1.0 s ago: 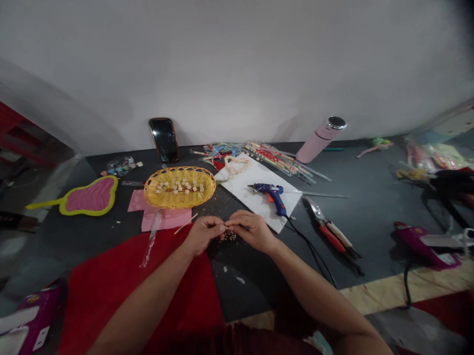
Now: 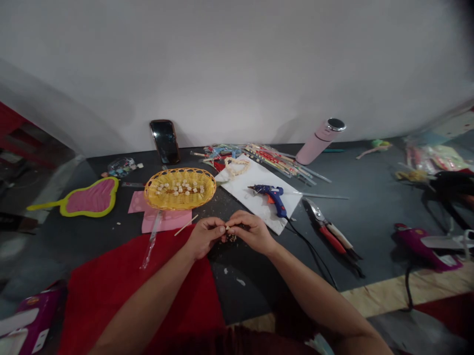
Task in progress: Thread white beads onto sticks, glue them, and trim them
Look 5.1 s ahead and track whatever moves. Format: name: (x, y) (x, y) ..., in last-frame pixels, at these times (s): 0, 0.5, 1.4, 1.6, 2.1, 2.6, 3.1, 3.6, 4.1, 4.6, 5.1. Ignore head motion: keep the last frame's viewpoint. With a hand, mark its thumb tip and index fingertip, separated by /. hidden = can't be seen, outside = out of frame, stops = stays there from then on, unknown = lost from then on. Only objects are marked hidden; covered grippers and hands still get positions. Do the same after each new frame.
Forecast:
small white bead: (227, 228) (226, 230) (225, 230) (227, 224) (227, 226) (226, 225) (219, 219) (225, 224) (226, 226) stops
left hand: (226, 228)/(225, 230) (226, 230)/(223, 232) (227, 229)/(225, 231) (227, 225)/(228, 226) (227, 228)/(226, 230) (226, 224)/(225, 226) (216, 220)/(216, 221) (223, 225)/(223, 225) (227, 226)/(226, 230) (229, 232)/(226, 237) (226, 224)/(227, 231)
right hand: (230, 230)/(226, 226) (227, 233)/(225, 230) (228, 231)/(225, 228) (231, 225)/(227, 224) (230, 230)/(224, 226) (241, 220)/(236, 204) (274, 204)/(280, 204) (230, 230)/(222, 222) (231, 228)/(224, 226) (233, 231)/(225, 233) (231, 231)/(226, 226)

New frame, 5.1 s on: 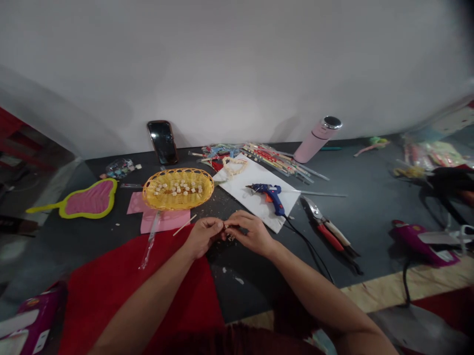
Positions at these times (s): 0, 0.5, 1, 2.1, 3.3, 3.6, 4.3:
blue hot glue gun: (270, 191) (270, 191) (270, 191) (272, 190) (252, 213) stops
small white bead: (224, 227) (225, 226) (226, 225) (218, 215) stops
left hand: (224, 224)/(225, 230) (226, 226)/(225, 229) (225, 223)/(225, 228) (217, 216)/(219, 216) stops
right hand: (229, 230)/(223, 225) (228, 229)/(224, 226) (229, 226)/(224, 225) (276, 201)/(280, 201) (255, 223)/(249, 226) stops

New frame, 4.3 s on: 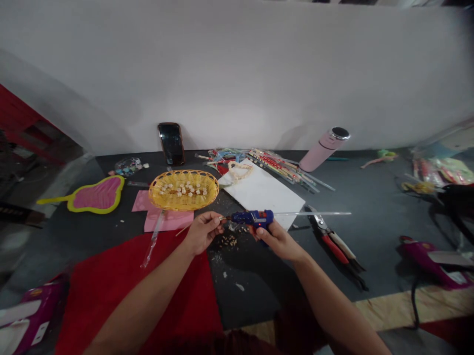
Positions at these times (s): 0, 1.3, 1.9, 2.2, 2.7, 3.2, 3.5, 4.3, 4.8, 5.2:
blue hot glue gun: (257, 219) (269, 207) (269, 200) stops
left hand: (221, 219)/(221, 219) (218, 216)/(218, 219) (217, 218)/(217, 220) (215, 216)/(215, 218) (217, 218)/(216, 220) (222, 223)/(223, 223) (222, 224)/(222, 224) (223, 225)/(222, 227) stops
right hand: (258, 229)/(253, 232) (273, 209)/(267, 215) (279, 197)/(282, 201) (249, 219)/(241, 222) (230, 224)/(228, 225) (227, 222)/(227, 222) (228, 223)/(227, 221) (228, 225)/(227, 224) (227, 231)/(222, 226) (226, 230)/(224, 227)

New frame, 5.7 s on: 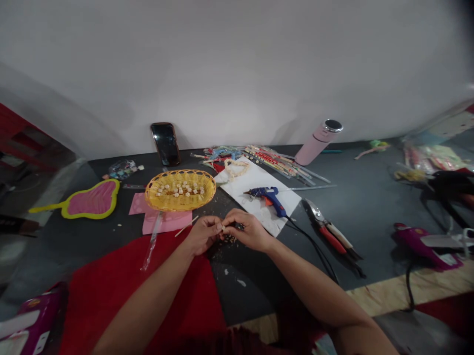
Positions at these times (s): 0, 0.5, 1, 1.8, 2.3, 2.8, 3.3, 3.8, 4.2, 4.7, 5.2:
blue hot glue gun: (267, 194) (267, 194) (267, 194) (267, 194) (267, 194) (267, 194) (267, 197) (262, 209) (254, 217) stops
small white bead: (223, 227) (224, 224) (223, 224) (224, 223) (218, 216) stops
left hand: (223, 226)/(220, 231) (224, 224)/(223, 227) (223, 223)/(221, 228) (224, 224)/(223, 226) (218, 217)/(219, 218) (218, 218)/(219, 218) (218, 217)/(219, 218) (216, 214)/(215, 216) stops
right hand: (224, 230)/(222, 228) (227, 229)/(223, 225) (226, 229)/(220, 225) (226, 227)/(220, 223) (261, 204)/(256, 199) (272, 206)/(275, 202) (277, 211)/(272, 206) (261, 223)/(251, 223) (253, 230)/(247, 231) stops

